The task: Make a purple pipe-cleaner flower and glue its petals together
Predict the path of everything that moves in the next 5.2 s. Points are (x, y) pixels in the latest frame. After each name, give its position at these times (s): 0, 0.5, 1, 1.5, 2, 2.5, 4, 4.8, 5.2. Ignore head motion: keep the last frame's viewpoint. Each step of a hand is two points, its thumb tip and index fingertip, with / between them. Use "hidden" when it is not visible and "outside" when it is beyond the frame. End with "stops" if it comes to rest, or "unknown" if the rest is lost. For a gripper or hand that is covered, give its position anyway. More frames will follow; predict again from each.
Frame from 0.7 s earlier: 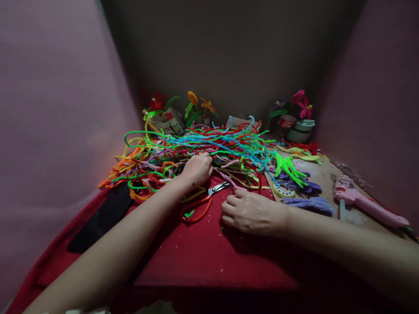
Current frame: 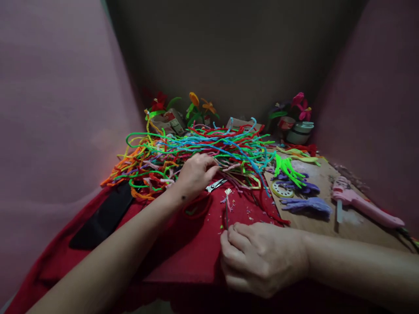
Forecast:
wire stem with cream stamens: (227, 206) (235, 184) (241, 185) (244, 185) (248, 182) (255, 177) (241, 173) (239, 177) (238, 177)
bunch of neon green pipe-cleaner leaves: (288, 169) (288, 169) (288, 169) (288, 169) (288, 169) (288, 169) (296, 167) (277, 161) (277, 161)
left hand: (219, 169)/(219, 172) (234, 185)/(239, 188) (245, 193)/(242, 203) (247, 194)/(242, 205) (245, 190)/(244, 196) (258, 186)/(255, 195) (246, 181)/(245, 187) (240, 183)/(242, 191) (239, 186)/(241, 190)
right hand: (234, 276)/(227, 264) (230, 245)/(222, 236) (247, 183)/(241, 186) (246, 184)/(247, 189) (252, 181)/(251, 187) (257, 178)/(256, 182) (301, 157)/(297, 163) (294, 142)/(293, 144) (315, 158)/(312, 159)

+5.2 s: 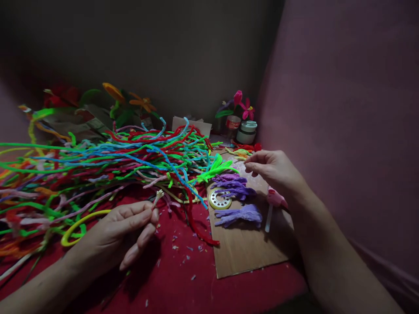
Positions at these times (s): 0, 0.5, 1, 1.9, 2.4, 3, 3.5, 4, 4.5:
wire stem with cream stamens: (156, 201) (158, 202) (158, 202) (173, 216) (162, 232) (171, 251) (174, 226) (167, 203) (171, 199)
purple pipe-cleaner petal: hidden (236, 184) (235, 186) (179, 236) (165, 254) (178, 260) (192, 227) (184, 197) (186, 194)
pink hot glue gun: (276, 199) (276, 199) (276, 199) (276, 199) (276, 199) (276, 199) (276, 199) (279, 196) (286, 194)
left hand: (154, 214)/(156, 220) (158, 214)/(156, 222) (157, 212)/(158, 223) (172, 226)/(176, 235) (161, 245)/(161, 261) (169, 270)/(169, 286) (175, 244)/(167, 260) (171, 215)/(169, 220) (171, 211)/(169, 218)
right hand: (247, 165)/(244, 166) (244, 184)/(246, 187) (250, 186)/(246, 191) (201, 228)/(185, 237) (176, 247)/(179, 240) (179, 256)/(188, 243) (251, 218)/(247, 206) (286, 204)/(284, 187) (286, 199)/(290, 186)

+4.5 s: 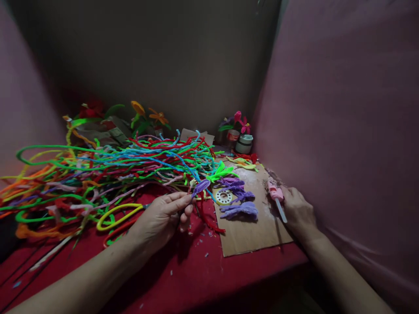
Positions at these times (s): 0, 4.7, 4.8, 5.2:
wire stem with cream stamens: (191, 189) (146, 182) (155, 180) (169, 184)
purple pipe-cleaner petal: (201, 187) (158, 175) (166, 175) (179, 181)
pink hot glue gun: (276, 193) hidden hidden (277, 202)
left hand: (192, 198)/(189, 203) (157, 186)/(158, 190) (160, 188)/(161, 190) (170, 195)/(168, 200)

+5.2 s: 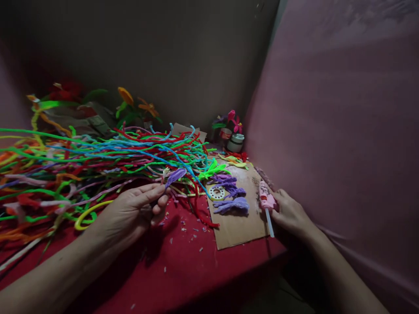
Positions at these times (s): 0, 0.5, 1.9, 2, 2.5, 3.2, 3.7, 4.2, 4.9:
wire stem with cream stamens: (164, 179) (167, 185) (178, 194) (179, 194) (181, 197) (181, 202) (182, 211) (180, 221) (164, 196)
purple pipe-cleaner petal: (175, 176) (179, 180) (185, 194) (185, 193) (184, 193) (188, 193) (187, 196) (183, 203) (170, 180)
pink hot glue gun: (266, 198) (268, 207) stops
left hand: (166, 190)/(163, 195) (170, 195)/(171, 200) (178, 204)/(185, 206) (178, 205)/(186, 205) (179, 204)/(185, 214) (181, 213)/(179, 215) (180, 225)/(172, 220) (172, 245)/(177, 237) (170, 212)/(169, 203)
right hand: (269, 206)/(262, 192) (248, 202)/(242, 195) (189, 184)/(190, 200) (190, 183)/(191, 201) (190, 185)/(192, 200) (189, 191)/(198, 204) (190, 195)/(203, 210) (182, 205)/(199, 222) (245, 190)/(237, 190)

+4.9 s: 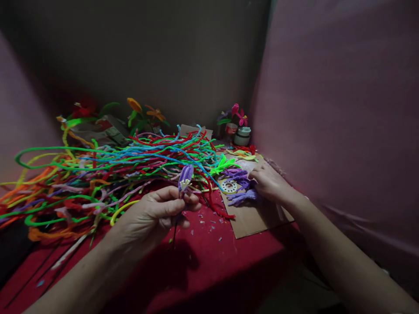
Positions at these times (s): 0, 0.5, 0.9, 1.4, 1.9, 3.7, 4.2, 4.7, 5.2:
wire stem with cream stamens: (183, 190) (191, 192) (198, 197) (201, 197) (186, 189) (192, 190) (192, 189) (187, 187) (188, 187)
purple pipe-cleaner petal: (186, 175) (196, 177) (204, 183) (205, 183) (192, 175) stops
purple pipe-cleaner petal: (244, 181) (219, 202) (209, 202) (210, 202) (204, 187) (204, 185) (204, 185) stops
pink hot glue gun: (282, 194) (282, 194) (282, 194) (282, 194) (273, 186) hidden (250, 222) (274, 217) (285, 189)
left hand: (189, 204)/(188, 195) (197, 203)/(201, 195) (203, 211)/(200, 210) (206, 212)/(206, 210) (193, 205)/(191, 199) (196, 202)/(196, 200) (197, 201)/(195, 199) (195, 199)/(192, 196) (193, 201)/(191, 194)
right hand: (257, 181)/(249, 182) (242, 184)/(227, 179) (225, 198)/(212, 184) (216, 204)/(207, 196) (280, 188)/(272, 177) unknown

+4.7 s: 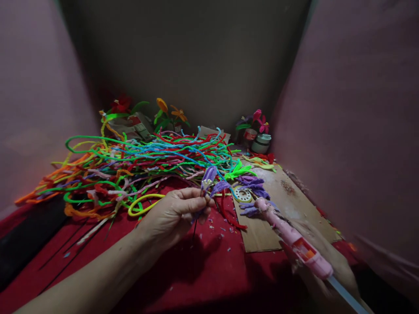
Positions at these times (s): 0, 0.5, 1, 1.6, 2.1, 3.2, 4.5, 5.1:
wire stem with cream stamens: (204, 189) (204, 189) (209, 192) (210, 195) (219, 198) (233, 213) (249, 220) (245, 229)
purple pipe-cleaner petal: (209, 175) (210, 175) (215, 177) (212, 178) (216, 182) (219, 199) (234, 204) (230, 211)
purple pipe-cleaner petal: (221, 188) (222, 186) (227, 190) (238, 192) (238, 195) (249, 199) (264, 208) (257, 211)
pink hot glue gun: (295, 238) (307, 208) (315, 216) stops
left hand: (210, 203)/(208, 199) (207, 204)/(206, 196) (217, 206)/(215, 202) (217, 207)/(216, 200) (224, 210)/(218, 209) (235, 235)/(227, 224) (247, 245)/(239, 241) (246, 256)/(245, 240)
right hand: (289, 251)/(282, 222) (311, 216)/(306, 206) (246, 214)/(237, 208) (225, 201)/(227, 202) (225, 205)/(223, 201) (232, 222)/(236, 217) (247, 236)/(228, 198) (244, 243)/(222, 206)

